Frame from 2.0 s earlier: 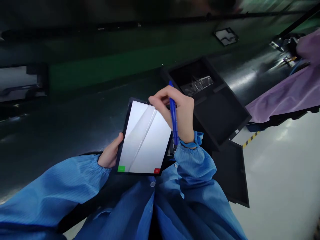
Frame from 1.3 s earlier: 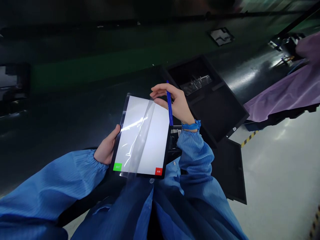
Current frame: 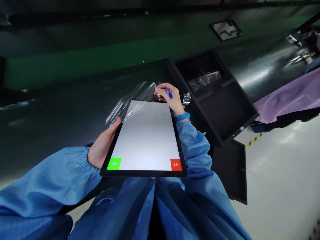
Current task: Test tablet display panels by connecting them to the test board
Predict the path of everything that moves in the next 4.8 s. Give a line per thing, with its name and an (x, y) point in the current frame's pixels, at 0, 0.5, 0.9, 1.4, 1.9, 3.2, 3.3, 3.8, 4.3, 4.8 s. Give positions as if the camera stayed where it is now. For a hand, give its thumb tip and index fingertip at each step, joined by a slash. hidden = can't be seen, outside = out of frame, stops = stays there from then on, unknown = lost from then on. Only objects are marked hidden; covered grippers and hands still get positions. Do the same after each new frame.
tablet display panel with protective film: (147, 135) (149, 123) (147, 120) (147, 121) (140, 118) (130, 110) (130, 110) (90, 77) (40, 36) (30, 50)
blue pen: (169, 93) (188, 105) (147, 128) (188, 134) (183, 135) (163, 136) (164, 137) (184, 113) (185, 114) (186, 115)
left hand: (124, 122)/(138, 127) (123, 118)/(138, 119) (125, 117)/(139, 118) (123, 120)/(136, 120) (113, 119)/(125, 118) (105, 108)/(114, 109) (105, 108)/(114, 109) unknown
right hand: (155, 88)/(157, 89) (176, 93)/(177, 95) (139, 137)/(136, 113) (178, 121)/(174, 115) (182, 127)/(179, 127) (162, 135)/(165, 130) (163, 134)/(165, 130) (183, 104)/(186, 96) (185, 107)/(184, 106) (187, 108)/(186, 104)

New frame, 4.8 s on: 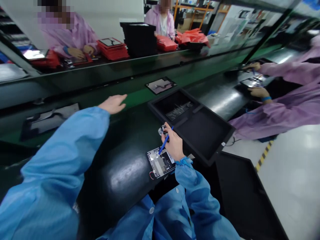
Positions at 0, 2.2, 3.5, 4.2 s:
tablet display panel with protective film: (175, 109) (126, 144) (125, 140) (126, 149)
blue pen: (166, 141) (228, 191) (144, 161) (139, 140)
left hand: (135, 105)/(136, 96) (117, 161)/(117, 156) (119, 165)/(119, 149) (118, 176)/(119, 158)
right hand: (164, 135)/(163, 132) (225, 175)/(224, 174) (129, 156)/(135, 162) (127, 140)/(130, 134)

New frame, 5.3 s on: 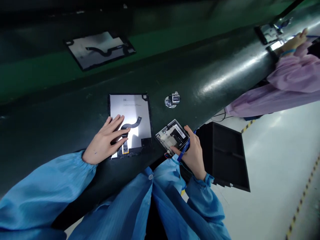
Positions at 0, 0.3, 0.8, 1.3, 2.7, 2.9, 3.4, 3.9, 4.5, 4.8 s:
blue pen: (186, 147) (192, 151) (189, 141) (176, 155) (169, 136) (169, 137) (169, 137) (169, 137) (180, 138) (158, 140)
test circuit board: (173, 137) (174, 142) (175, 129) (175, 127) (170, 132) (170, 132) (170, 132) (170, 132) (173, 133) (173, 133)
left hand: (126, 137)/(130, 129) (128, 143)/(133, 136) (124, 123)/(125, 110) (152, 147)/(164, 137) (153, 130)/(154, 128) (152, 130)/(154, 129) (152, 131)/(154, 129) (151, 130)/(154, 129) (148, 131)/(144, 115) (102, 141)/(98, 127)
right hand: (171, 145)/(184, 128) (178, 146)/(189, 141) (186, 128)/(190, 134) (161, 144)/(169, 147) (163, 130)/(163, 126) (163, 131)/(163, 126) (163, 130)/(163, 126) (162, 130)/(164, 126) (170, 128)/(176, 122) (148, 156)/(149, 122)

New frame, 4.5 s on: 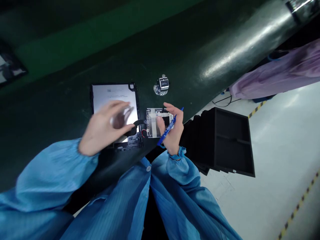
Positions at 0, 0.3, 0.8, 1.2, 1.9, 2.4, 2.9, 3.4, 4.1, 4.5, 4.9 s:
tablet display panel with protective film: (116, 115) (116, 115) (116, 114) (152, 111) (118, 120) (120, 120) (118, 116) (119, 116) (124, 119) (127, 121) (126, 121)
blue pen: (170, 127) (148, 132) (157, 132) (184, 124) (174, 124) (172, 122) (151, 129) (148, 130) (165, 100) (155, 109) (165, 132)
left hand: (133, 123)/(129, 106) (81, 138)/(81, 123) (73, 107)/(103, 111) (102, 113)/(114, 107) (90, 113)/(103, 110) (91, 112)/(108, 111) (92, 112)/(107, 110) (94, 114)/(106, 111) (98, 121)/(102, 116) (99, 120)/(110, 111) (99, 121)/(106, 113)
right hand: (158, 117)/(164, 110) (140, 149)/(135, 113) (139, 143)/(143, 101) (167, 111)/(173, 89) (170, 111)/(165, 113) (168, 111)/(164, 114) (141, 122)/(150, 94) (133, 124)/(151, 97) (153, 82)/(156, 78) (139, 96)/(145, 104) (148, 119)/(150, 122)

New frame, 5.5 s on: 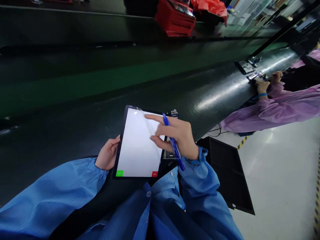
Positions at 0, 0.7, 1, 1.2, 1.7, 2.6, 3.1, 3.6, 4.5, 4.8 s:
tablet display panel with protective film: (141, 143) (143, 148) (142, 150) (143, 148) (142, 146) (141, 141) stops
blue pen: (173, 142) (171, 119) (169, 114) (168, 115) (168, 117) (147, 146) (185, 148) (178, 148) (152, 161) (178, 153)
left hand: (121, 139)/(130, 133) (120, 141)/(130, 136) (119, 139)/(133, 135) (119, 138)/(134, 136) (117, 135)/(135, 138) (122, 137)/(134, 135) (121, 139)/(132, 136) stops
right hand: (150, 135)/(159, 141) (157, 113)/(157, 96) (161, 105)/(155, 99) (159, 105)/(152, 102) (155, 105)/(151, 106) (136, 157)/(135, 133) (177, 135)/(174, 132) (175, 138)/(172, 137) (147, 152)/(142, 148) (169, 143)/(166, 138)

